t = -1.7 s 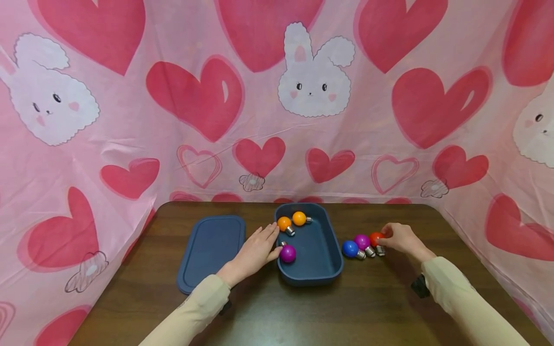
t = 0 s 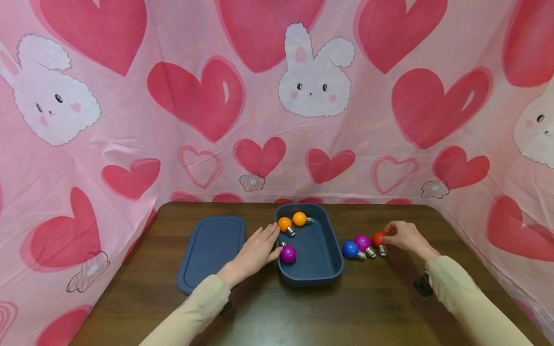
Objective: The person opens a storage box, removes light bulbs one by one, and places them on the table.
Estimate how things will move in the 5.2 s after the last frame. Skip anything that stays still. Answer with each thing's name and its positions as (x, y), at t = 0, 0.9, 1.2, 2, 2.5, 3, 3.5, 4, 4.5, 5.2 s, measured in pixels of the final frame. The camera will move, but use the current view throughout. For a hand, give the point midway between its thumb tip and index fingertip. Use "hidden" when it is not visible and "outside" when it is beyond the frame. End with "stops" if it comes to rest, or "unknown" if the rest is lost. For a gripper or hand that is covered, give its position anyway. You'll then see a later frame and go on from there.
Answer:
right hand: (386, 239) (390, 240) (390, 240) (393, 237) (379, 225) (348, 217) (321, 214) (306, 215) (301, 216) (300, 220)

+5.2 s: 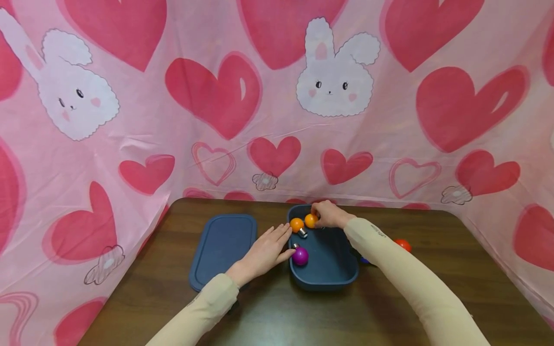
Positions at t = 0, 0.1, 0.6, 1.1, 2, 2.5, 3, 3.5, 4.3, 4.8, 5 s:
yellow-orange light bulb: (311, 221) (311, 221) (312, 225) (315, 222) (343, 213) (378, 215) (405, 227) (422, 238) (421, 248) stops
right hand: (313, 222) (314, 222) (311, 224) (315, 222) (344, 214) (379, 215) (409, 227) (425, 238) (427, 251) stops

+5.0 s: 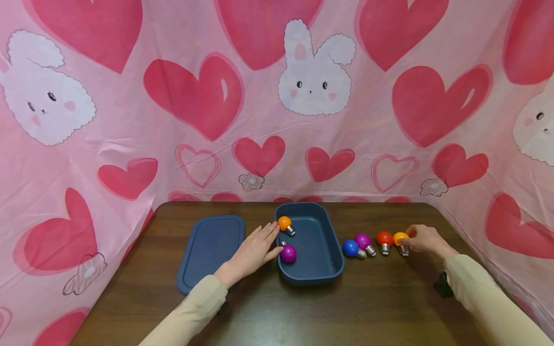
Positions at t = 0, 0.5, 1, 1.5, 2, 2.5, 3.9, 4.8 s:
right hand: (407, 244) (409, 241) (412, 234) (392, 223) (363, 216) (331, 216) (291, 219) (285, 223)

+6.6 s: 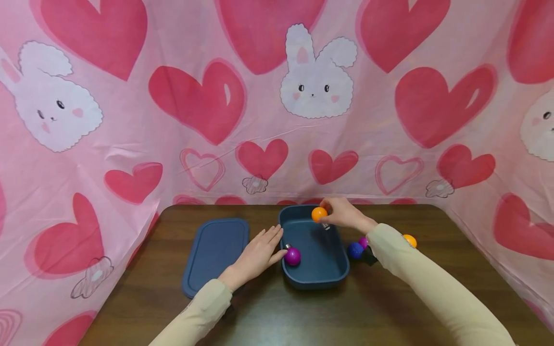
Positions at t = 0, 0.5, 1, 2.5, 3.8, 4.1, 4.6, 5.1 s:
orange light bulb: (319, 216) (345, 213) (375, 216) (427, 239) (425, 245) stops
right hand: (319, 217) (345, 214) (377, 216) (433, 241) (433, 246) (433, 247) (436, 241) (417, 231)

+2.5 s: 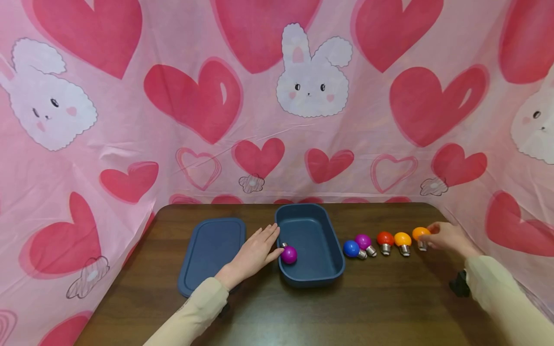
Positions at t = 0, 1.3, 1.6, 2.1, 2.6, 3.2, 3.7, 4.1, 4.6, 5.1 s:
right hand: (428, 239) (427, 244) (427, 245) (430, 239) (411, 228) (378, 227) (355, 231) (339, 235) (318, 241) (299, 250)

